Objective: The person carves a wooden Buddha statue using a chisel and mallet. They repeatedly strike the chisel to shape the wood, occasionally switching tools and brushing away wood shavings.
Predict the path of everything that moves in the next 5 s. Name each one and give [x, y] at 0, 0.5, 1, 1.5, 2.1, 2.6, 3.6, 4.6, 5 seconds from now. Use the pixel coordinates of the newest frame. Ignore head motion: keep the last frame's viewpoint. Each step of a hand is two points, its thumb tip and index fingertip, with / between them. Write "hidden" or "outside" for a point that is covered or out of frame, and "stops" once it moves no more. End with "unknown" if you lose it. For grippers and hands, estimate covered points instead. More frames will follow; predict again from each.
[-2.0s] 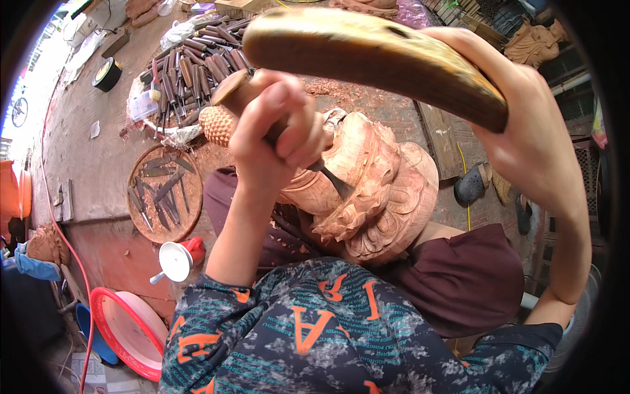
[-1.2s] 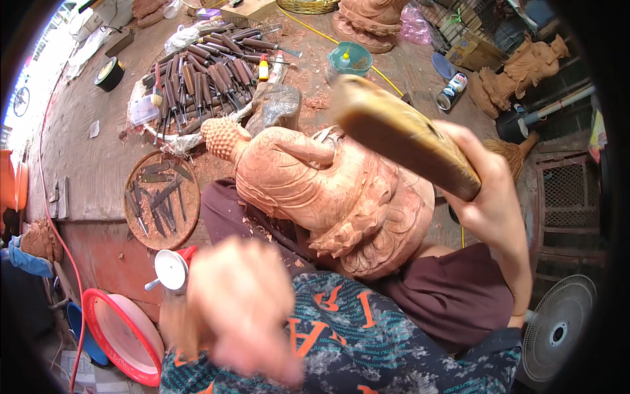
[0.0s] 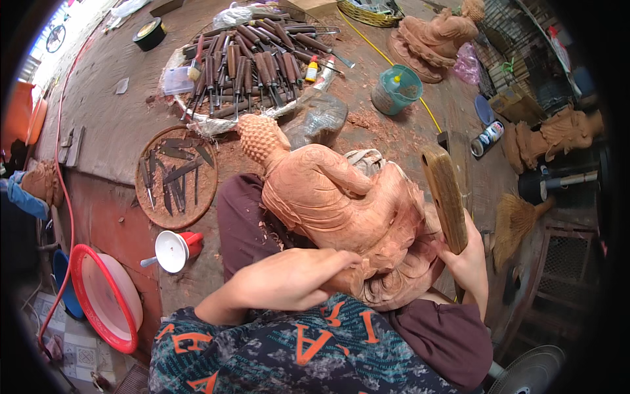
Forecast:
long flat wooden mallet with holes: [450, 212] [447, 214] [461, 216] [469, 212] [462, 208] hidden hidden [399, 244] [393, 243]
carved wooden seated Buddha statue: [349, 212] [344, 212] [343, 215] [348, 217] [348, 208] [358, 210] [341, 196] stops
wide-bladed chisel with brown handle: [340, 279] [208, 79] [249, 69] [245, 75] stops
left hand: [331, 296]/[357, 259] [220, 89]/[210, 62] [255, 84]/[261, 67] [237, 104]/[248, 98] [255, 109]/[270, 107] [255, 112]/[268, 108] [255, 97]/[265, 100] [238, 81]/[237, 79] [230, 77]/[227, 71]
right hand: [435, 245]/[443, 208] [436, 248]/[442, 209] [440, 250]/[451, 217] [447, 236]/[460, 213] [440, 232]/[445, 227] [408, 212]/[412, 213] [485, 235]/[481, 233] [408, 270]/[391, 226] [406, 267]/[385, 222]

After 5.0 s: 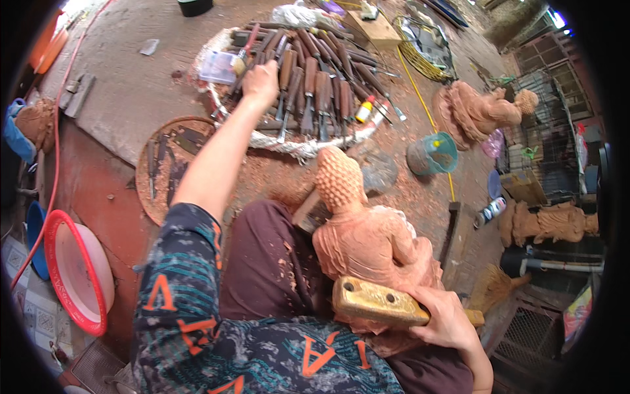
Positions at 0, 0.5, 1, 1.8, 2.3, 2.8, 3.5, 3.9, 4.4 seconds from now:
long flat wooden mallet with holes: [404, 308] [487, 245] [497, 211] [505, 194] [501, 191] [506, 193] [512, 197] [517, 200] [518, 207]
narrow chisel with dark handle: [268, 61] [262, 100] [443, 181] [432, 163] [435, 166] [432, 168] [430, 173] [431, 176] [432, 184]
left hand: [272, 79]/[271, 71] [271, 83]/[279, 58] [470, 181]/[469, 150] [458, 155]/[448, 125] [456, 161]/[449, 130] [457, 164]/[452, 129] [457, 172]/[456, 132] [460, 177]/[460, 136] [461, 186]/[466, 142]
right hand: [408, 330]/[403, 290] [464, 262]/[474, 233] [492, 197]/[485, 186] [488, 197]/[494, 174] [488, 197]/[495, 186] [491, 206]/[498, 173] [493, 208]/[505, 173] [498, 210]/[508, 178] [497, 216]/[510, 184]

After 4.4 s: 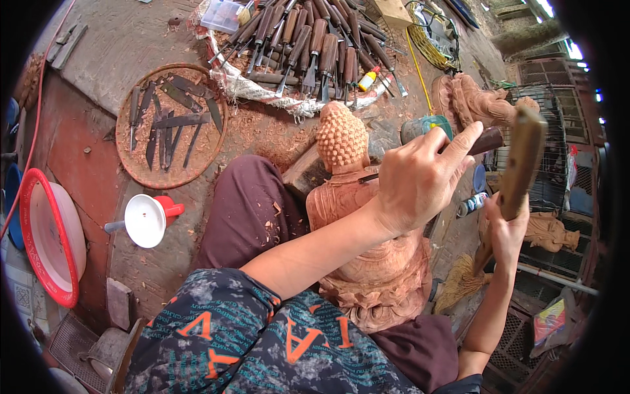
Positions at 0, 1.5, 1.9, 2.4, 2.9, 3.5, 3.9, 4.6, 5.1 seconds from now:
long flat wooden mallet with holes: [510, 197] [526, 228] [516, 210] [528, 236] [523, 209] [529, 238] [528, 246] [530, 236] [525, 244]
narrow chisel with dark handle: [438, 156] [438, 181] [435, 180] [437, 182] [430, 177] [433, 196] [432, 192] [430, 191] [418, 201]
left hand: [465, 163]/[477, 121] [468, 199]/[478, 154] [466, 202]/[480, 157] [472, 199]/[484, 154] [467, 193]/[475, 145] [468, 223]/[484, 176] [472, 216]/[483, 163] [469, 212]/[480, 159] [454, 230]/[462, 175]
right hand: [489, 202]/[504, 173] [500, 219]/[527, 189] [489, 226]/[508, 202] [504, 223]/[538, 192] [496, 228]/[522, 201] [500, 230]/[537, 200] [502, 234]/[540, 199] [499, 236]/[529, 212] [502, 243]/[525, 222]

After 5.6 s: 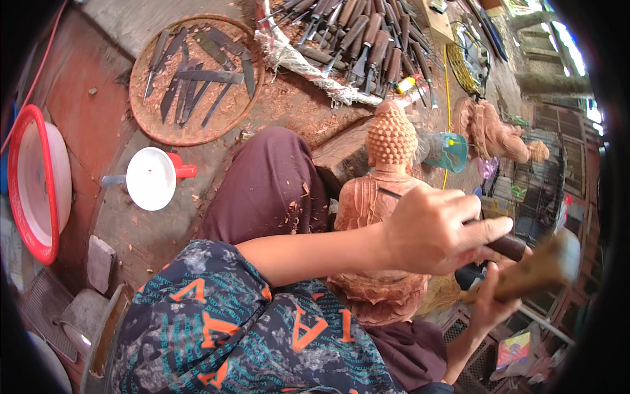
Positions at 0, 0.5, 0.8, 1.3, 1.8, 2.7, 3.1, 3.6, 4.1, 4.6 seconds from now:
long flat wooden mallet with holes: [522, 277] [409, 301] [395, 322] [390, 322] [391, 322] [416, 283] [430, 268] [441, 263] [417, 234] [412, 236]
carved wooden seated Buddha statue: [382, 227] [385, 224] [384, 225] [377, 230] [364, 222] [368, 221] [359, 223] [364, 225] [357, 217] [348, 218]
narrow chisel with dark handle: [458, 223] [320, 20] [312, 0] hidden hidden hidden hidden hidden hidden hidden
left hand: [486, 257]/[507, 218] [321, 29]/[332, 13] [312, 19]/[317, 6] [313, 224]/[311, 208] [309, 203]/[320, 195] [321, 218]/[314, 217] [323, 238]/[315, 229] [328, 284]/[332, 229] [345, 277]/[335, 226] [345, 281]/[332, 228]
right hand: [495, 267]/[518, 254] [403, 295]/[409, 275] [392, 312]/[391, 304] [390, 316]/[386, 311] [394, 313]/[393, 308] [419, 289]/[428, 275] [416, 277]/[428, 261] [418, 267]/[422, 253] [403, 238]/[397, 231] [398, 245]/[394, 242]

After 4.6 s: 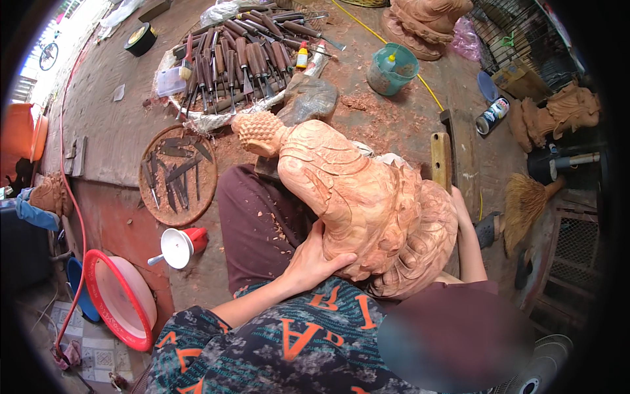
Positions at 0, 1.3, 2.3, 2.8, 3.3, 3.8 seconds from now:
long flat wooden mallet with holes: [442, 169] [433, 344] [447, 320] stops
left hand: [355, 256]/[328, 214] [228, 82]/[234, 80] [256, 76]/[258, 73] [221, 99]/[215, 94] [221, 102]/[213, 100] [214, 87]/[215, 90]
right hand: [432, 188]/[432, 188] [430, 348]/[410, 318] [443, 334]/[428, 298] stops

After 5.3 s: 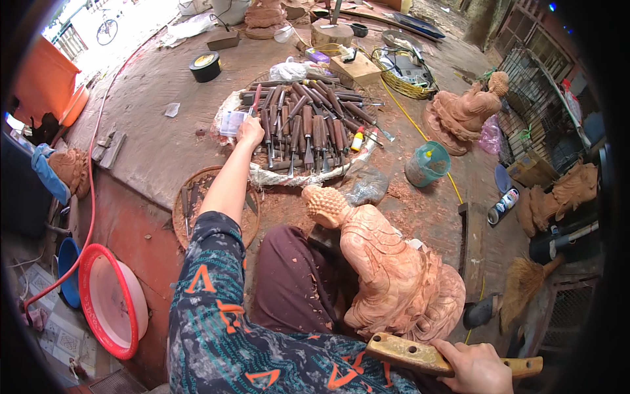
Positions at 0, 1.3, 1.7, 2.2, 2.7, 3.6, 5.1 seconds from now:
long flat wooden mallet with holes: [453, 361] [455, 350] [456, 349] [423, 391] outside outside outside
long thin chisel with brown handle: hidden [275, 98] [275, 69] [312, 286] [326, 328] [343, 337] [337, 337]
left hand: [257, 126]/[259, 121] [294, 104]/[288, 98] [282, 63]/[277, 67] [279, 288]/[292, 270] [338, 340]/[337, 325] [357, 369]/[354, 352] [343, 361]/[351, 346]
right hand: [445, 379]/[439, 343] [449, 371]/[443, 331] [450, 370]/[448, 331] [428, 392]/[410, 367] outside/[387, 391] outside/[395, 389] [425, 381]/[398, 385]

